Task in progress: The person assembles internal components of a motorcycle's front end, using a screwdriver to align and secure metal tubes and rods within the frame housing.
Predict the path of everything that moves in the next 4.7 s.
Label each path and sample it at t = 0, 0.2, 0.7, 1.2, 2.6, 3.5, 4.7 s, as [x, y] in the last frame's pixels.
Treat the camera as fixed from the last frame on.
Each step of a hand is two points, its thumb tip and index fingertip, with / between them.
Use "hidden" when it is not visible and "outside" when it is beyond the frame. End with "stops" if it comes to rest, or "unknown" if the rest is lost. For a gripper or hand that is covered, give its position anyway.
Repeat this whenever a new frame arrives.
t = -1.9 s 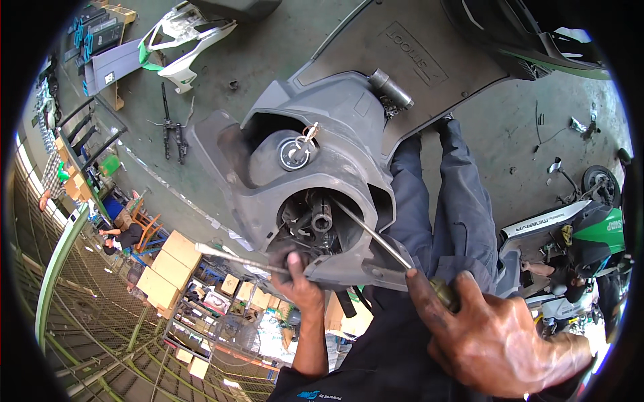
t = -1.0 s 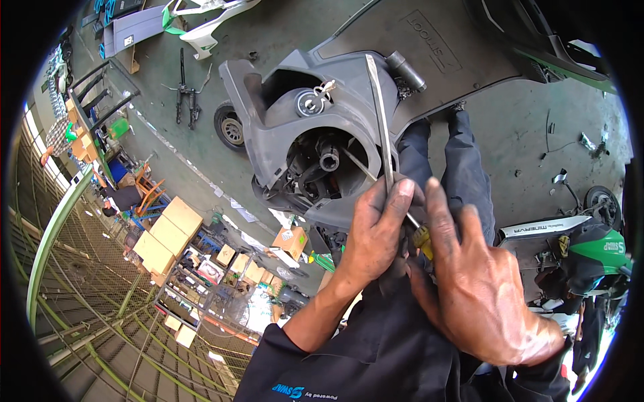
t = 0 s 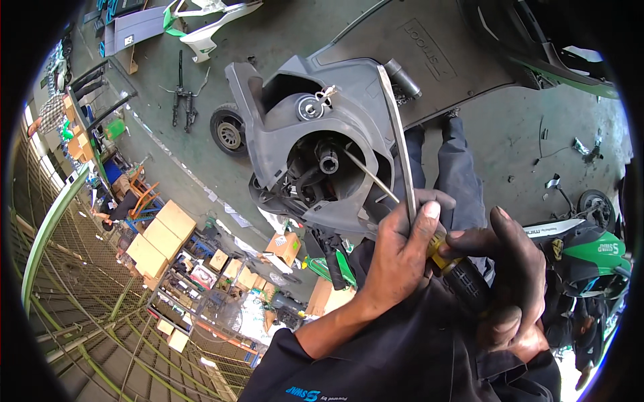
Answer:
yellow and black handled screwdriver: [431, 239] [430, 240] [422, 245] [419, 233] hidden hidden hidden
large black-handled flat screwdriver: [409, 186] [409, 186] [394, 192] [384, 188] [460, 208] [439, 264] hidden
shiny metal tube with welded end: hidden hidden hidden hidden hidden [364, 199] [368, 185]
left hand: [431, 203]/[445, 203] [437, 206]/[448, 213] [428, 203]/[433, 229] [416, 192]/[430, 218] [477, 217]/[462, 213] [447, 269]/[442, 264] [398, 282]/[405, 283]
right hand: [496, 346]/[499, 207] [513, 299]/[496, 185] [487, 318]/[476, 186] [486, 313]/[511, 193] [453, 79]/[452, 73] [432, 179]/[436, 174] [382, 186]/[385, 180]

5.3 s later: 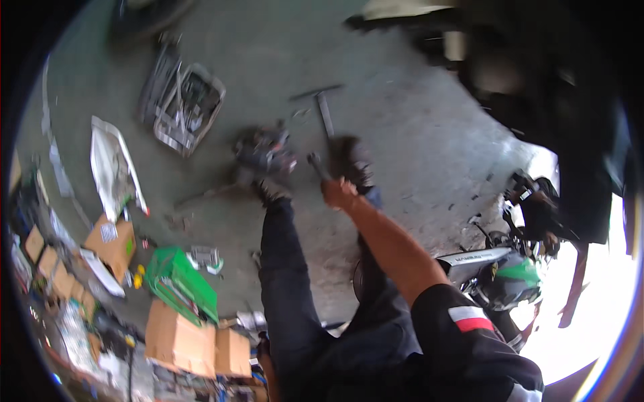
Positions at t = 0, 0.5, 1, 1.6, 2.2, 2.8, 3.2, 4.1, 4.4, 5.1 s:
shiny metal tube with welded end: [322, 173] [452, 224] [472, 262] [610, 249] [611, 206] [606, 233] hidden hidden hidden hidden
left hand: [262, 339]/[263, 337] outside/[290, 391] unknown
right hand: [332, 196]/[329, 192] [447, 251]/[447, 234] [476, 268]/[473, 265] [599, 251]/[601, 245] [611, 222]/[608, 211] [619, 239]/[615, 243] unknown

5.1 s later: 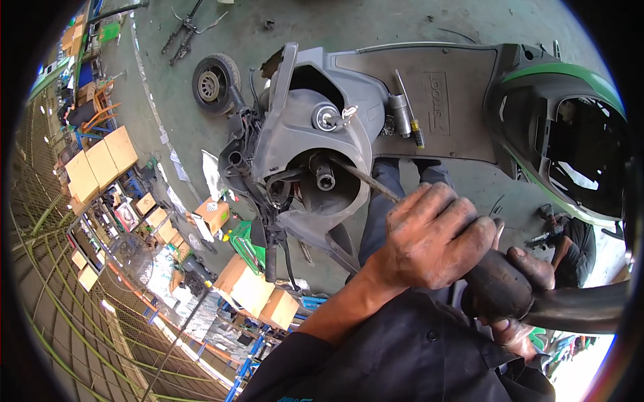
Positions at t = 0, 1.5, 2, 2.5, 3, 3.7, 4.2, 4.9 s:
large black-handled flat screwdriver: [418, 216] [480, 280] [498, 268] [510, 266] [514, 245] [481, 237] [478, 230] [469, 204]
shiny metal tube with welded end: [572, 310] [587, 306] [593, 268] [570, 241] [550, 241] [514, 231] [511, 223] [488, 200]
left hand: [480, 232]/[478, 223] [473, 200]/[471, 175] [475, 184]/[460, 176] [508, 290]/[518, 272] [442, 252]/[456, 237] [317, 180]/[302, 149] [319, 177]/[301, 148] [324, 177]/[303, 146]
right hand: [499, 325]/[521, 236] [527, 320]/[537, 287] [502, 304]/[510, 277] [542, 300]/[506, 259] [505, 299]/[493, 271] [484, 286]/[486, 262] [482, 277]/[484, 254] [472, 241]/[481, 216]

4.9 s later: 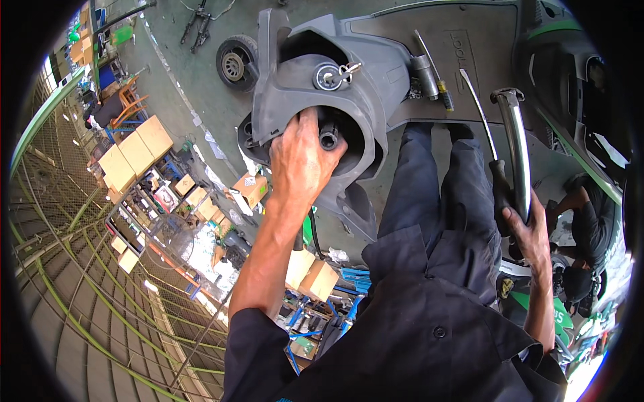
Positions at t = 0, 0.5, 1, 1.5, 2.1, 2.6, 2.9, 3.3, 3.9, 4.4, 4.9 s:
yellow and black handled screwdriver: [438, 77] [438, 77] [438, 77] [429, 79] [431, 96] [466, 214] [424, 190] [412, 194] [401, 203] [404, 211] [407, 208]
large black-handled flat screwdriver: [496, 163] [468, 107] [443, 74] stops
shiny metal tube with welded end: [518, 161] [474, 105] [458, 74] stops
left hand: [339, 137]/[314, 106] [333, 140]/[309, 108] [334, 150]/[307, 118] [330, 151]/[307, 115] [341, 152]/[313, 114] [342, 141]/[316, 111] [342, 142]/[319, 110] [339, 144]/[318, 112] [338, 145]/[314, 117] stops
right hand: [504, 211]/[516, 184] [475, 145]/[486, 134] [469, 99]/[476, 92] [440, 109]/[456, 104] [475, 135]/[484, 119] [477, 278]/[513, 196] [465, 282]/[487, 201] [453, 288]/[447, 218] [463, 285]/[430, 230] [446, 297]/[426, 229] [449, 287]/[437, 225]

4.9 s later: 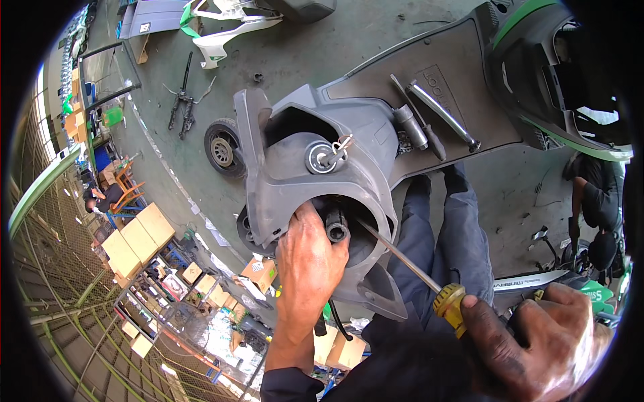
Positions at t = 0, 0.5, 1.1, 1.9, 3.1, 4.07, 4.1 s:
right hand: [495, 348]/[476, 302] [487, 350]/[471, 314] [491, 355]/[473, 317] [493, 341]/[476, 307] [491, 347]/[468, 306] [473, 362]/[478, 288] [472, 361]/[477, 288]

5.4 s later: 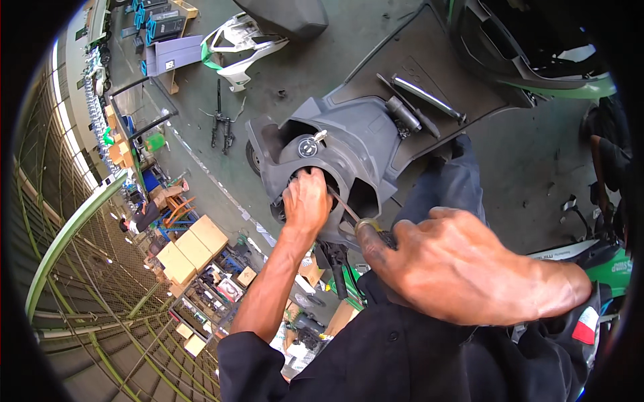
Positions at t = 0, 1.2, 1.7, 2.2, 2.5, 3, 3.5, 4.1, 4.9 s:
yellow and black handled screwdriver: [362, 224] [494, 190] [495, 150] [483, 131] [528, 143] [495, 119] hidden hidden hidden
dark steering stem ring nut: hidden [321, 190] [321, 193] [338, 236] [386, 269] hidden hidden hidden hidden
left hand: [321, 192]/[313, 176] [328, 193]/[310, 177] [325, 195]/[308, 180] [345, 228]/[326, 224] [393, 265]/[383, 265] [440, 283]/[436, 285] [465, 290]/[464, 288] [490, 290]/[490, 288] [471, 270]/[476, 270]
right hand: [408, 272]/[384, 234] [559, 266]/[536, 176] [560, 193]/[528, 119] [519, 149]/[499, 112] [538, 154]/[538, 147] [506, 130]/[507, 125] [425, 114]/[422, 98] [418, 111]/[413, 92] [325, 132]/[354, 129]

